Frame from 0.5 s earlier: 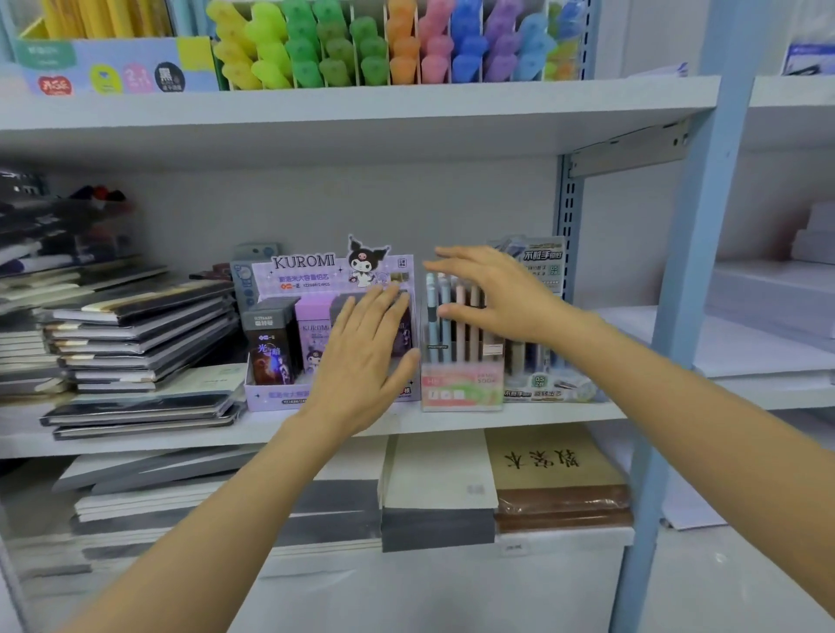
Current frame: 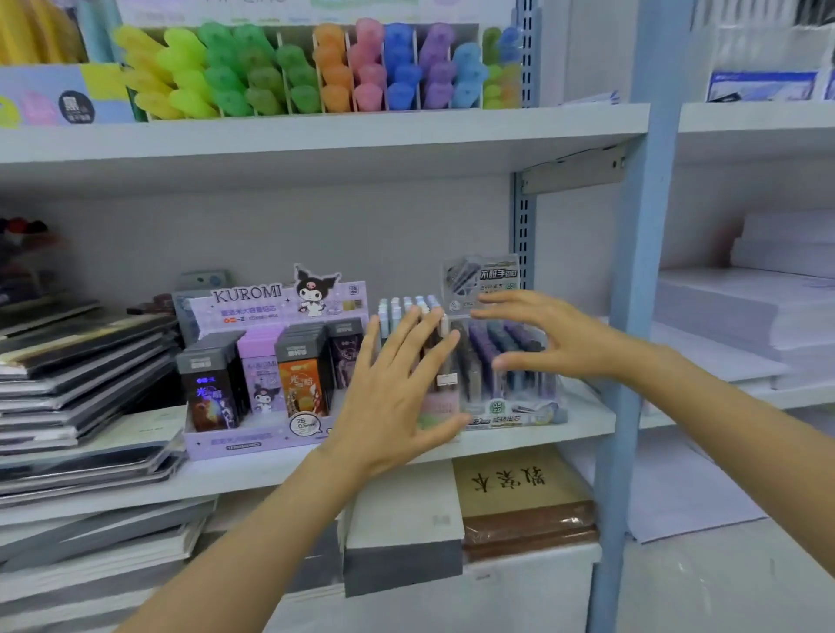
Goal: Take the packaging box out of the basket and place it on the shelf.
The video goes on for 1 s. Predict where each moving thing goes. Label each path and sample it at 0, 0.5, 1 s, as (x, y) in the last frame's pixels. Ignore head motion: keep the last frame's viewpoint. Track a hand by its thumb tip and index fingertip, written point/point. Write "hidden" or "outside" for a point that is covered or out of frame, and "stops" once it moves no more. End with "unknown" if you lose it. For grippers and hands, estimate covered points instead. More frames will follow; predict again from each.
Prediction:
left hand: (465, 406)/(452, 328) (457, 386)/(439, 314) (444, 364)/(429, 306)
right hand: (487, 355)/(468, 308) (484, 362)/(465, 325) (467, 342)/(458, 330)

